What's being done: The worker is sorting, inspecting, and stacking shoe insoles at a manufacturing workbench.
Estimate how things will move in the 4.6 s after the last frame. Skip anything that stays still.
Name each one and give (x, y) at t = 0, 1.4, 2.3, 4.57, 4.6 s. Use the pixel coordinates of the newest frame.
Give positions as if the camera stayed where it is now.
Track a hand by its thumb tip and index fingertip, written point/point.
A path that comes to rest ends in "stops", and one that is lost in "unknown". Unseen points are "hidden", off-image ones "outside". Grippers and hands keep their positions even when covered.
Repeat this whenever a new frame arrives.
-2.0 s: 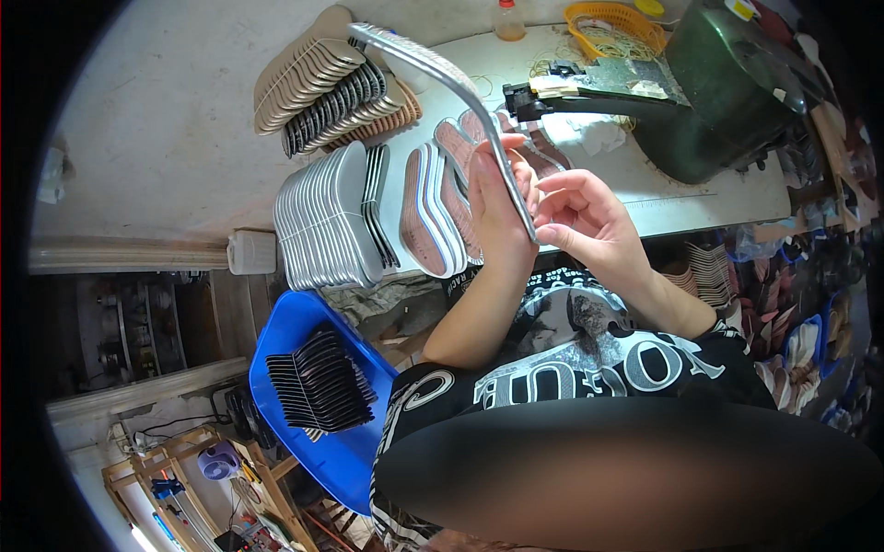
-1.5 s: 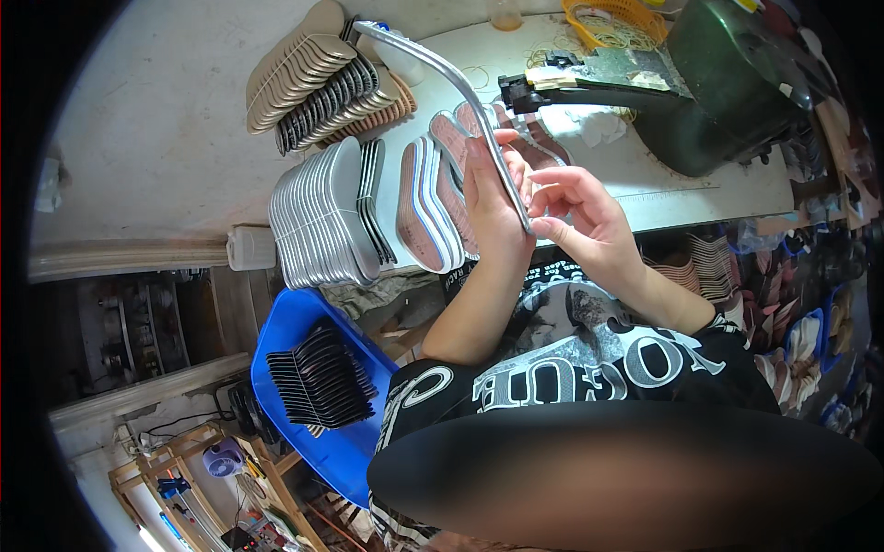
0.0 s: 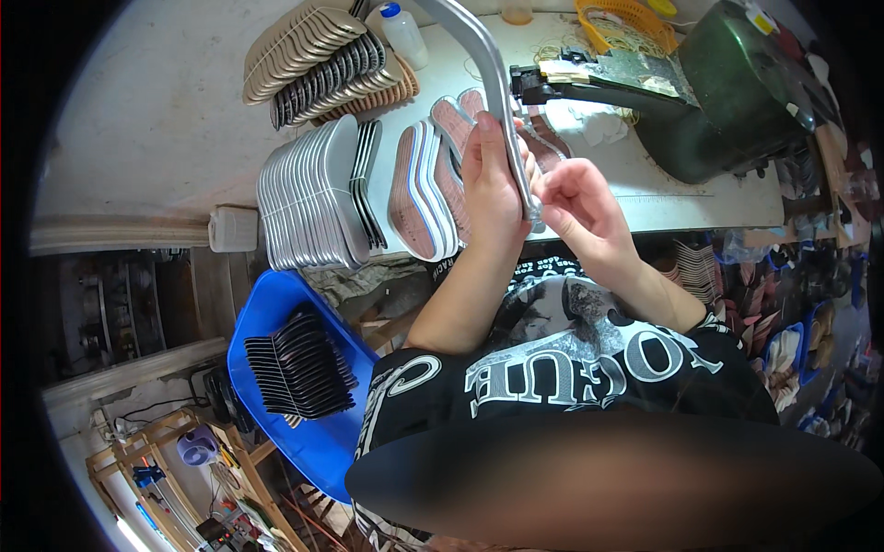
silver-edged insole with pink underside: (499, 94) (503, 92) (527, 89) (458, 168) (460, 167)
left hand: (474, 119)/(517, 129) (480, 124)/(524, 156) (470, 148)/(521, 125) (579, 268)/(581, 182) (577, 272)/(580, 185)
right hand: (545, 214)/(543, 184) (555, 219)/(576, 193) (548, 222)/(530, 169) (618, 188)/(587, 151) (617, 190)/(585, 154)

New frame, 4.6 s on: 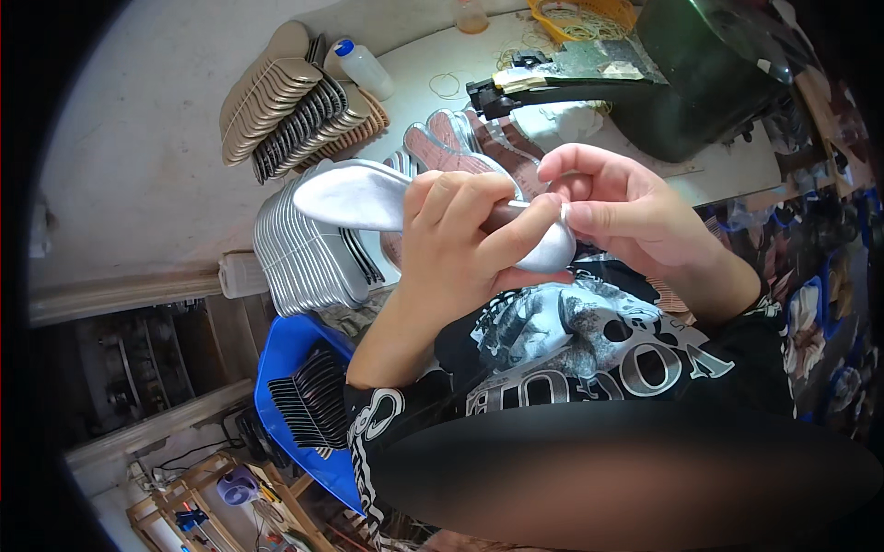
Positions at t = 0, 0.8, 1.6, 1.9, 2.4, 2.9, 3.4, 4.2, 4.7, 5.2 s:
silver-edged insole with pink underside: (421, 207) (454, 233) (458, 225) (457, 229) (462, 234) (453, 232) (520, 272) (486, 235) (428, 249) (422, 239)
white glue bottle with blue cap: (365, 69) (365, 69) (365, 69) (365, 69) (365, 69) (365, 69) (365, 69) (365, 69) (365, 69) (408, 22)
left hand: (559, 286)/(543, 202) (552, 314)/(539, 242) (565, 296)/(528, 224) (562, 306)/(534, 241) (556, 267)/(530, 221) (560, 237)/(531, 204) (545, 275)/(569, 242) (508, 212)/(487, 180) (407, 220)/(415, 187) (406, 217)/(412, 183)
right hand: (577, 203)/(543, 168) (546, 247)/(516, 223) (563, 240)/(547, 197) (565, 248)/(531, 225) (562, 249)/(571, 190) (561, 216)/(559, 181) (579, 245)/(582, 205) (510, 182)/(509, 166) (407, 80)/(420, 53) (403, 45)/(413, 16)

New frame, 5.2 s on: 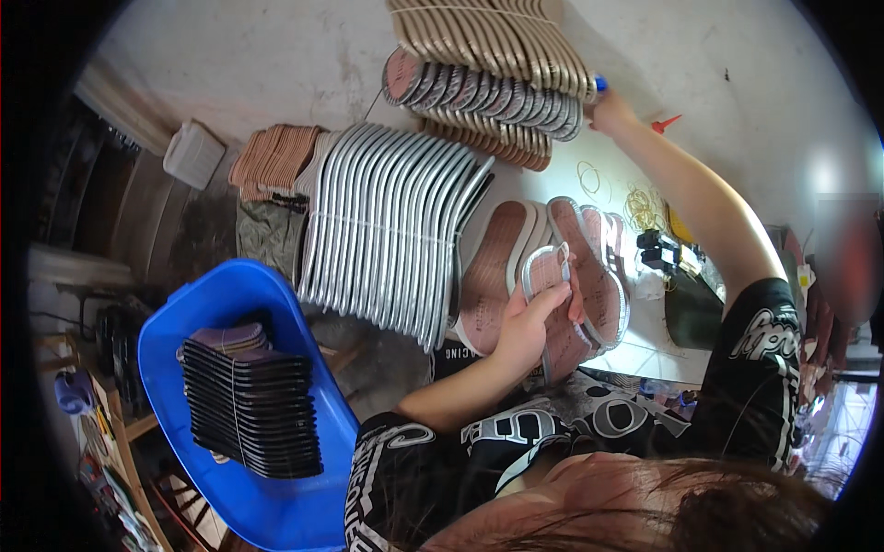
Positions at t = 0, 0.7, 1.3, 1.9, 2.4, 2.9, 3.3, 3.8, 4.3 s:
silver-edged insole with pink underside: (557, 315) (576, 355) (588, 358) (586, 356) (581, 350) (570, 342) (558, 333) (581, 345) (606, 362)
white glue bottle with blue cap: (591, 99) (646, 317) (618, 306) (617, 302) (623, 285) (632, 123) (597, 115) (582, 117) (582, 117)
left hand: (561, 290)/(572, 262) (505, 320)/(570, 284) (535, 316)/(593, 307) (534, 314)/(591, 304) (524, 309)/(583, 290) (510, 299)/(574, 283) (492, 295)/(556, 274) (514, 303)/(584, 291) unknown
right hand: (570, 110)/(590, 94) (639, 349)/(630, 271) (626, 328)/(615, 267) (626, 329)/(615, 264) (622, 319)/(614, 256) (636, 123)/(652, 107) (583, 125)/(602, 117) (630, 311)/(609, 262) (621, 347)/(625, 297)

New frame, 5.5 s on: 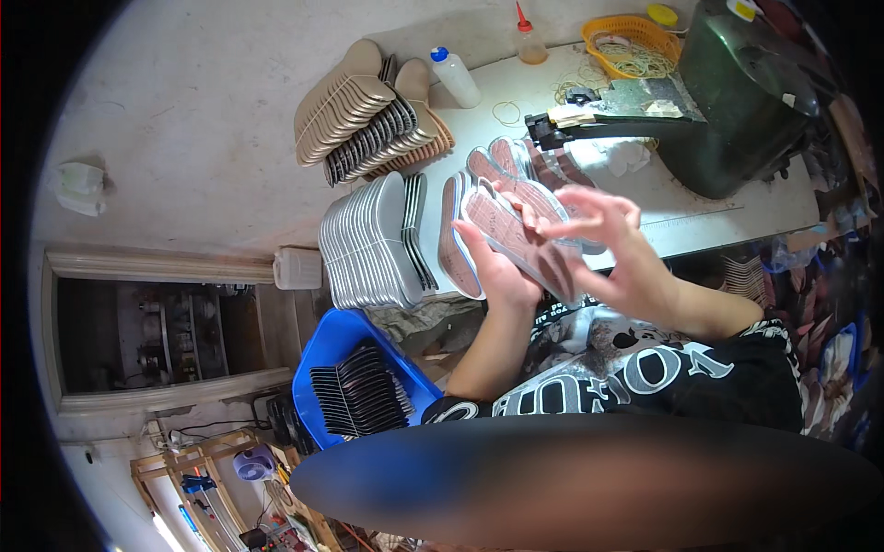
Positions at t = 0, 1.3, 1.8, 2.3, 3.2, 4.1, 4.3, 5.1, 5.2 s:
silver-edged insole with pink underside: (521, 246) (495, 231) (499, 225) (498, 229) (499, 230) (521, 240) (553, 259) (551, 259) (527, 254)
left hand: (444, 226)/(499, 186) (589, 305)/(599, 272) (591, 301)/(605, 278) (582, 300)/(580, 264) (585, 305)/(587, 255) (586, 323)/(593, 242) (556, 304)/(580, 217) (585, 295)/(565, 213) (585, 293)/(571, 209)
right hand: (575, 276)/(555, 231) (594, 250)/(598, 259) (596, 275)/(587, 275) (609, 274)/(604, 272) (606, 263)/(601, 264) (589, 250)/(555, 269) (588, 247)/(605, 262) (594, 238)/(594, 225) (591, 241)/(586, 235)

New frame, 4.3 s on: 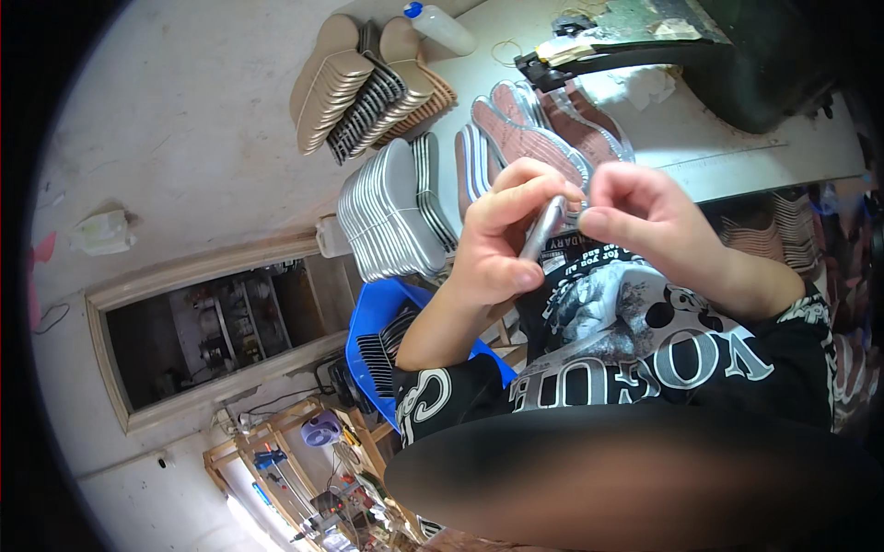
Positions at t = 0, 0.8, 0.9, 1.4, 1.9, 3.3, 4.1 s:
silver-edged insole with pink underside: (539, 237) (540, 235) (512, 231) (506, 242) (510, 243) (548, 258) (553, 261)
left hand: (539, 297)/(570, 181) (584, 276)/(555, 174) (591, 266)/(559, 171) (598, 271)/(563, 194) (610, 295)/(577, 210) (473, 189)/(590, 203) (475, 193)/(593, 210)
right hand: (582, 218)/(611, 230) (590, 205)/(589, 188) (587, 210)/(582, 201) (590, 212)/(577, 215) (590, 233)/(564, 259) (585, 199)/(589, 182) (591, 226)/(596, 208)

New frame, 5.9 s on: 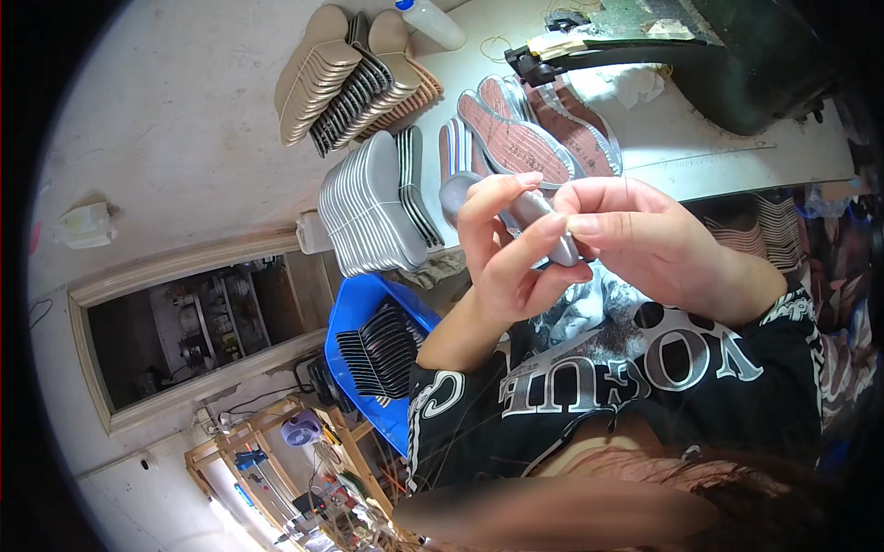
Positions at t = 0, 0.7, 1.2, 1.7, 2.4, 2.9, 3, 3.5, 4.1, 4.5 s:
silver-edged insole with pink underside: (518, 214) (518, 237) (532, 249) (528, 257) (486, 129) (490, 60) (486, 72) (512, 151) (554, 217) (558, 220)
left hand: (596, 283)/(556, 210) (496, 273)/(545, 184) (497, 215)/(563, 192) (540, 200)/(564, 182) (522, 111)/(492, 114) (534, 44)/(512, 49) (534, 45)/(515, 55) (508, 136)/(502, 147) (530, 200)/(573, 180) (536, 191)/(580, 176)
right hand: (588, 221)/(563, 237) (573, 264)/(587, 264) (584, 205)/(567, 180) (572, 182)/(583, 170) (543, 123)/(527, 129) (548, 50)/(526, 73) (545, 48)/(525, 74) (571, 146)/(563, 160) (548, 236)/(567, 219) (549, 233)/(574, 220)

